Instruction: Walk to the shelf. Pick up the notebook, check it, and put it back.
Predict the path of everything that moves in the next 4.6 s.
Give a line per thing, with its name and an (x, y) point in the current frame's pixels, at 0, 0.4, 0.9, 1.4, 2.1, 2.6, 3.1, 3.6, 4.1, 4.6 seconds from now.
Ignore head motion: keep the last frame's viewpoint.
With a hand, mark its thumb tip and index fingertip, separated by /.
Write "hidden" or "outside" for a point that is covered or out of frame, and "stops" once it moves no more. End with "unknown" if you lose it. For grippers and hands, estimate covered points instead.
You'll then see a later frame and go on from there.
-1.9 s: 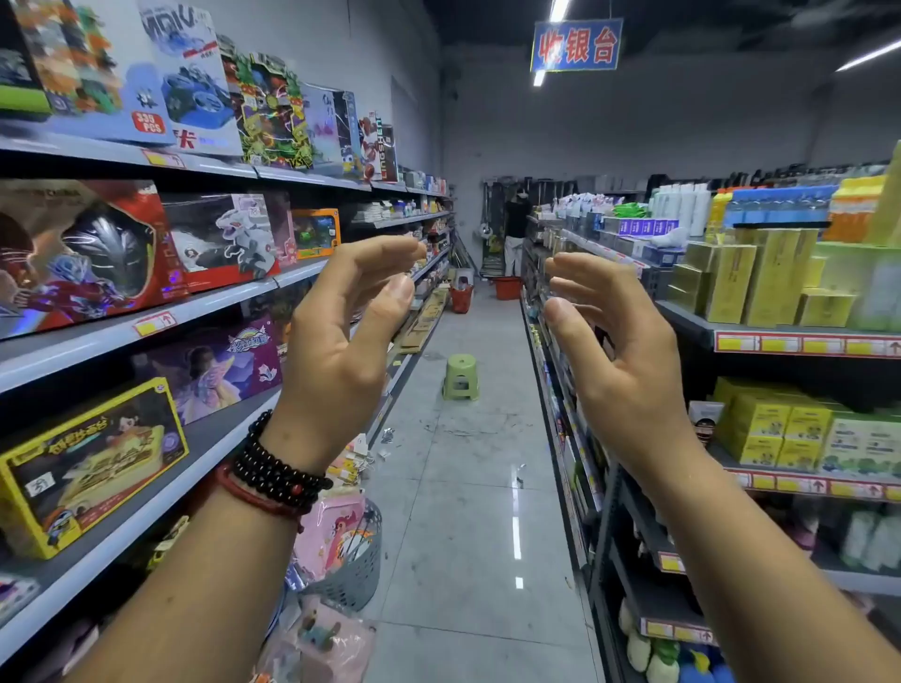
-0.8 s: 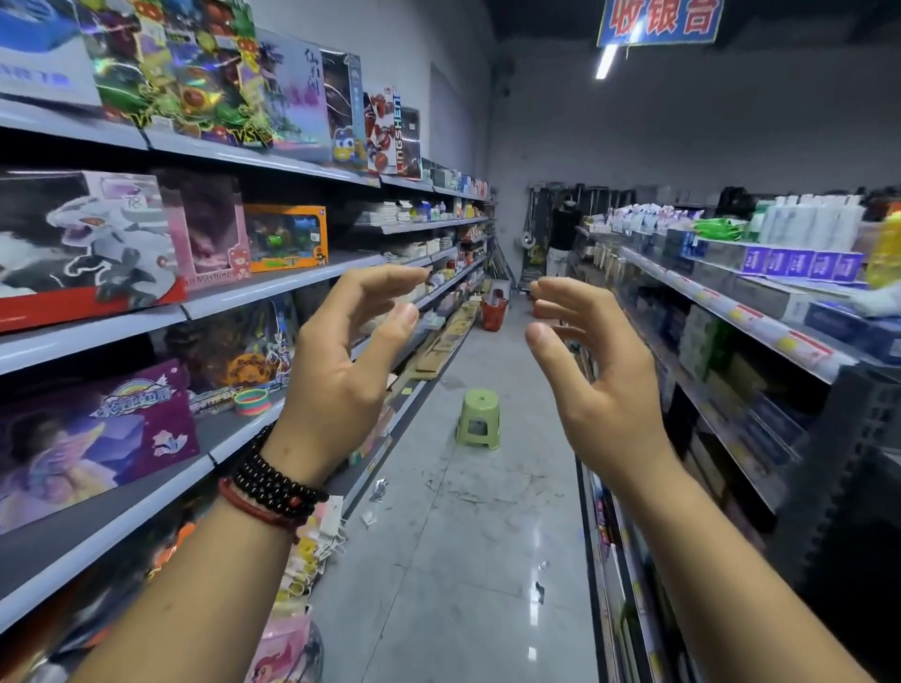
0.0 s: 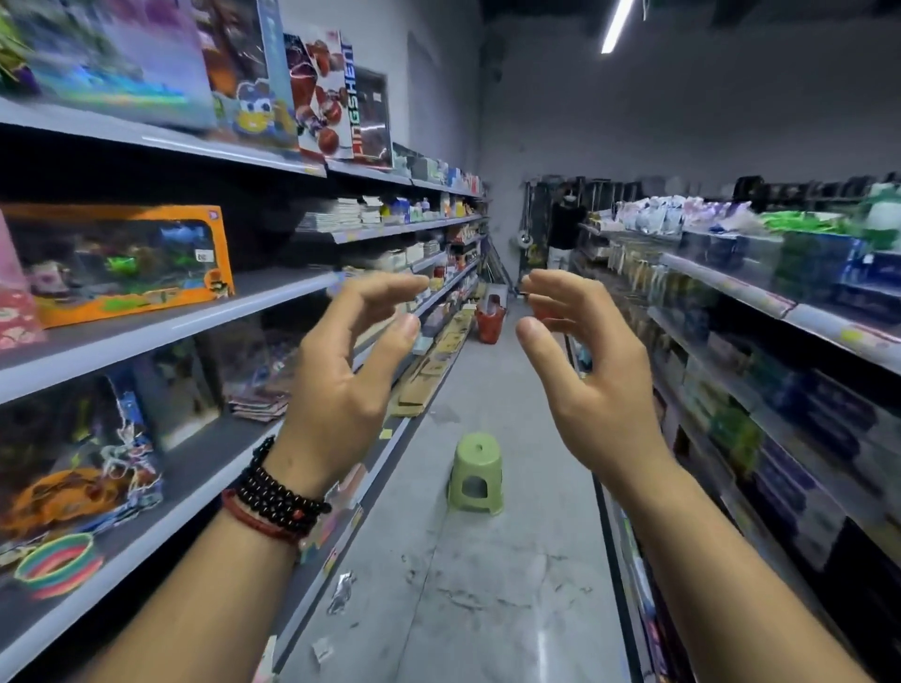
left hand: (405, 317)/(421, 286) (481, 251)/(485, 237) (482, 239)/(483, 232) (495, 237)/(495, 231) (458, 240)/(457, 235) (428, 246)/(427, 241) (413, 254)/(410, 250) (389, 276)/(385, 271) (392, 340)/(389, 335) (408, 362)/(405, 358)
right hand: (528, 319)/(528, 282) (557, 251)/(556, 236) (521, 240)/(521, 231) (516, 240)/(515, 233) (473, 240)/(471, 234) (440, 243)/(437, 238) (419, 252)/(413, 247) (393, 274)/(388, 269) (401, 333)/(396, 328) (412, 355)/(407, 351)

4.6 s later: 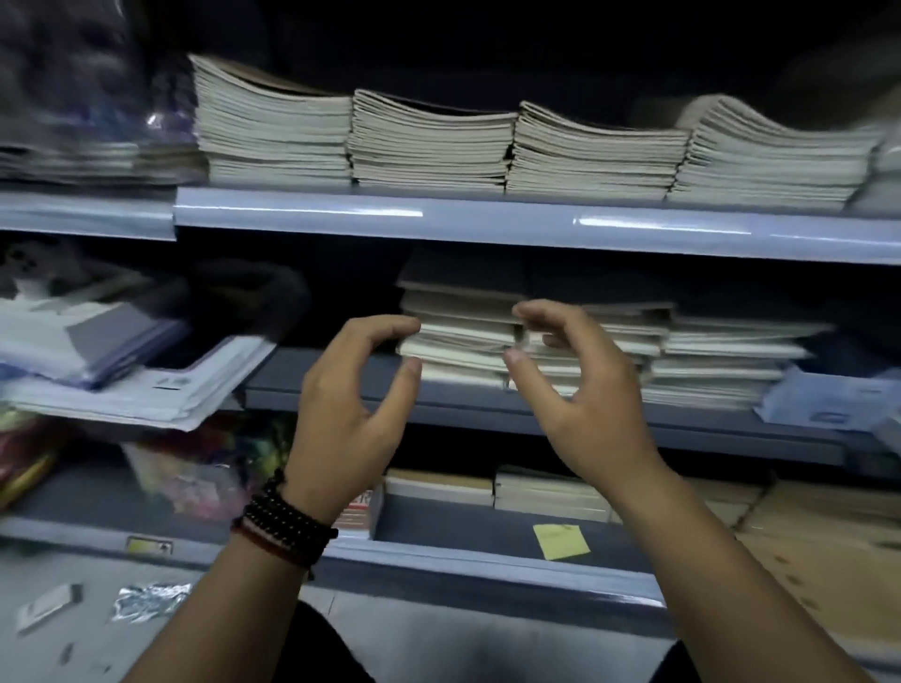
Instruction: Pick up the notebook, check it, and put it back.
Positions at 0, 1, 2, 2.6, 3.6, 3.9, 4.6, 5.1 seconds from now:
white spiral notebook in plastic wrap: (459, 321) (445, 289) (434, 355) (406, 353) (307, 370) (314, 357) (323, 330) (320, 334)
left hand: (413, 356)/(418, 328) (374, 294)/(382, 291) (378, 362)/(390, 363) (326, 364)/(349, 377) (247, 408)/(249, 404) (280, 409)/(284, 394) (308, 372)/(307, 350) (396, 308)/(399, 306)
right hand: (512, 353)/(516, 314) (502, 320)/(481, 297) (493, 353)/(488, 347) (479, 375)/(483, 363) (351, 391)/(353, 392) (342, 400)/(353, 375) (341, 372)/(352, 345) (430, 313)/(424, 303)

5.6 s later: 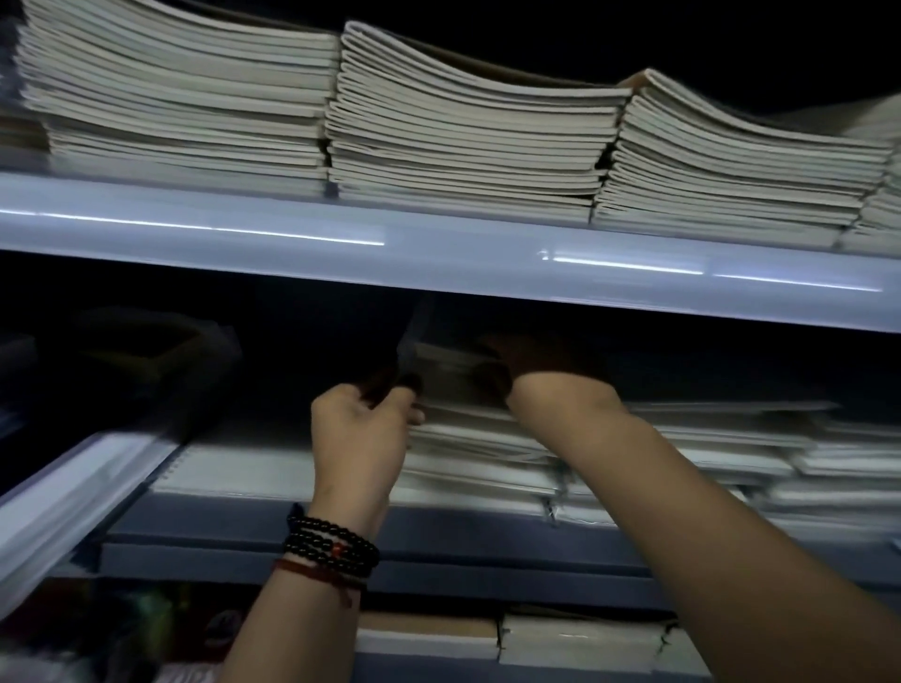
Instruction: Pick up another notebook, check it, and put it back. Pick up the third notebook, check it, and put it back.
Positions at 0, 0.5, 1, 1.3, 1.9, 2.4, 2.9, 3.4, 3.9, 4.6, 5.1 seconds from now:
white spiral notebook in plastic wrap: (465, 411) (418, 404) (317, 432) (280, 447) (232, 457) (191, 497) (226, 479) (255, 434) (245, 442) stops
white spiral notebook in plastic wrap: hidden hidden hidden hidden hidden hidden hidden hidden hidden (477, 441) (493, 452)
left hand: (403, 388)/(408, 401) (349, 394)/(355, 393) (215, 461)/(243, 433) (173, 512)/(203, 474) (108, 486)/(109, 463) (7, 485)/(79, 461) (95, 480)/(145, 474) (178, 511)/(185, 487) (322, 442)/(339, 408) (425, 455)/(441, 400) (443, 474)/(442, 418)
right hand: (487, 368)/(480, 346) (480, 363)/(471, 330) (468, 394)/(447, 389) (363, 440)/(360, 444) (322, 455)/(334, 454) (320, 462)/(308, 446) (307, 495)/(336, 451) (283, 479)/(315, 443) (402, 464)/(398, 443) (518, 479)/(505, 457) (511, 464)/(506, 469)

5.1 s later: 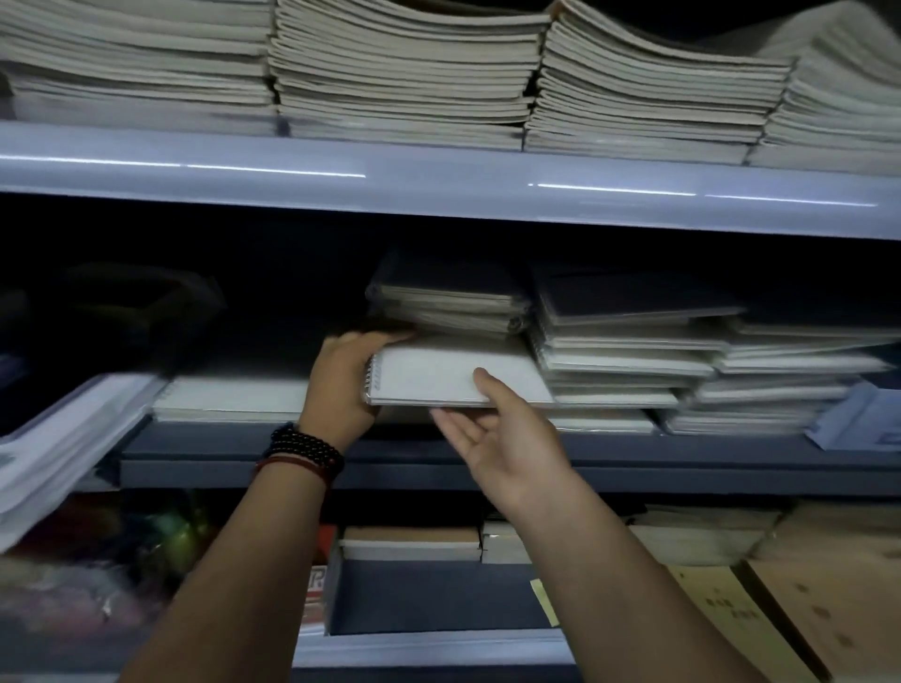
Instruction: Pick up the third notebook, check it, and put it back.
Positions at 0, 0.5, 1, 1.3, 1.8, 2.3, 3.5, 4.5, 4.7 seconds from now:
white spiral notebook in plastic wrap: (453, 369) (470, 409) (476, 411) (459, 424) (429, 470) (419, 407) (305, 462) (230, 371) (241, 365)
left hand: (411, 390)/(409, 344) (392, 365)/(408, 341) (394, 422)/(396, 407) (372, 435)/(378, 412) (332, 503)/(357, 469) (315, 455)/(319, 430) (192, 608)/(220, 515) (127, 438)/(108, 414) (167, 421)/(137, 389)
right hand: (466, 375)/(465, 383) (478, 455)/(472, 443) (558, 411)/(544, 411) (545, 439)/(535, 433) (518, 474)/(515, 489) (517, 440)/(508, 444) (378, 503)/(374, 456) (277, 425)/(288, 382) (279, 404)/(295, 371)

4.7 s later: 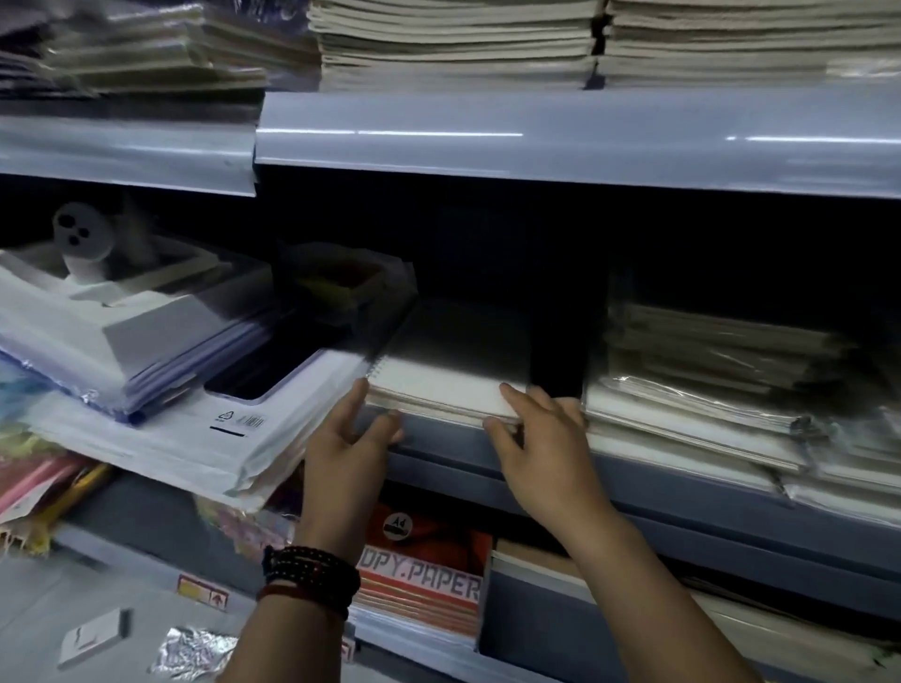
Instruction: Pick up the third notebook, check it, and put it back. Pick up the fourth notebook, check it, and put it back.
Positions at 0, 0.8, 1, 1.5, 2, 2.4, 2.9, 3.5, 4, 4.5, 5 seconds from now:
white spiral notebook in plastic wrap: hidden (701, 428) (702, 425) (702, 431) (717, 452) (698, 451) (786, 547) (748, 546) (771, 607) (749, 614) (782, 534)
left hand: (392, 411)/(366, 373) (636, 443)/(651, 399) (646, 431)/(661, 397) (608, 437)/(654, 396) (659, 468)/(656, 402) (619, 464)/(641, 406) (639, 412)/(635, 398) (650, 544)/(652, 527) (661, 601)/(625, 580) (609, 606)/(611, 575) (638, 527)/(639, 508)
right hand: (492, 411)/(504, 375) (721, 436)/(693, 449) (732, 422)/(700, 431) (736, 453)/(703, 457) (838, 489)/(792, 484) (791, 486)/(754, 483) outside/(842, 612) (876, 600)/(846, 576) outside outside/(872, 653) outside

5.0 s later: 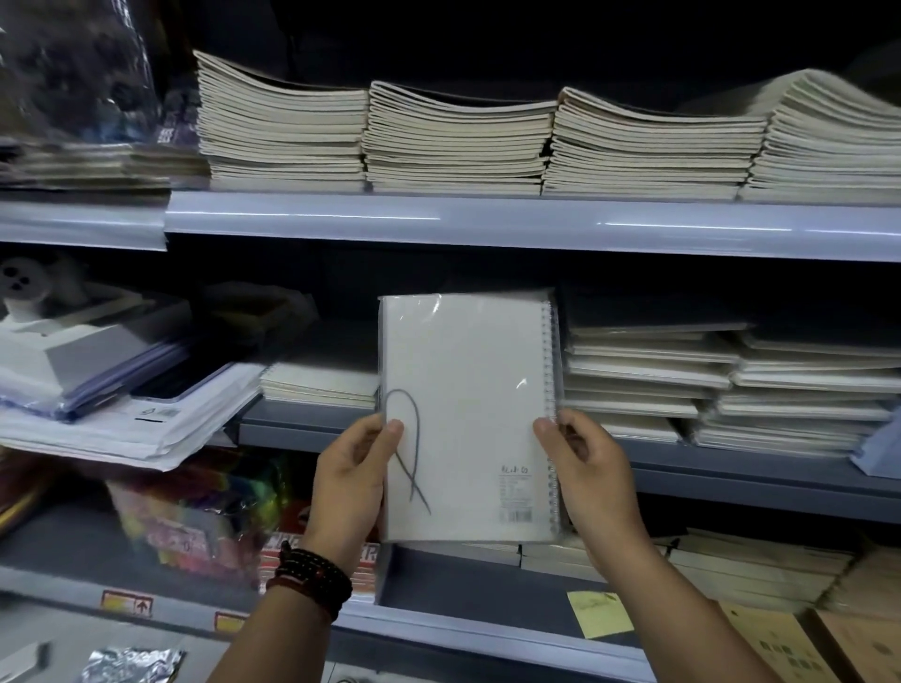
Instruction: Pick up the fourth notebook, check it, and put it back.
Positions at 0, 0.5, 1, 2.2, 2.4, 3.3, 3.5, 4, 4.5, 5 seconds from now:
white spiral notebook in plastic wrap: (469, 417) (464, 430) (459, 434) (432, 383) (416, 395) (407, 415) (405, 392) (331, 377) (320, 366) (326, 353)
left hand: (398, 424)/(404, 417) (372, 426)/(384, 396) (376, 428)/(368, 385) (350, 430)/(370, 415) (332, 442)/(347, 420) (347, 411)/(363, 391) (371, 476)/(391, 443) (277, 435)/(287, 419) (255, 400)/(246, 390) (262, 380)/(253, 370)
right hand: (540, 420)/(532, 426) (541, 422)/(536, 394) (543, 410)/(529, 387) (506, 415)/(511, 378) (508, 419)/(499, 398) (501, 429)/(498, 416) (493, 421)/(492, 408) (398, 399)/(405, 380) (346, 412)/(357, 383) (352, 385)/(369, 381)

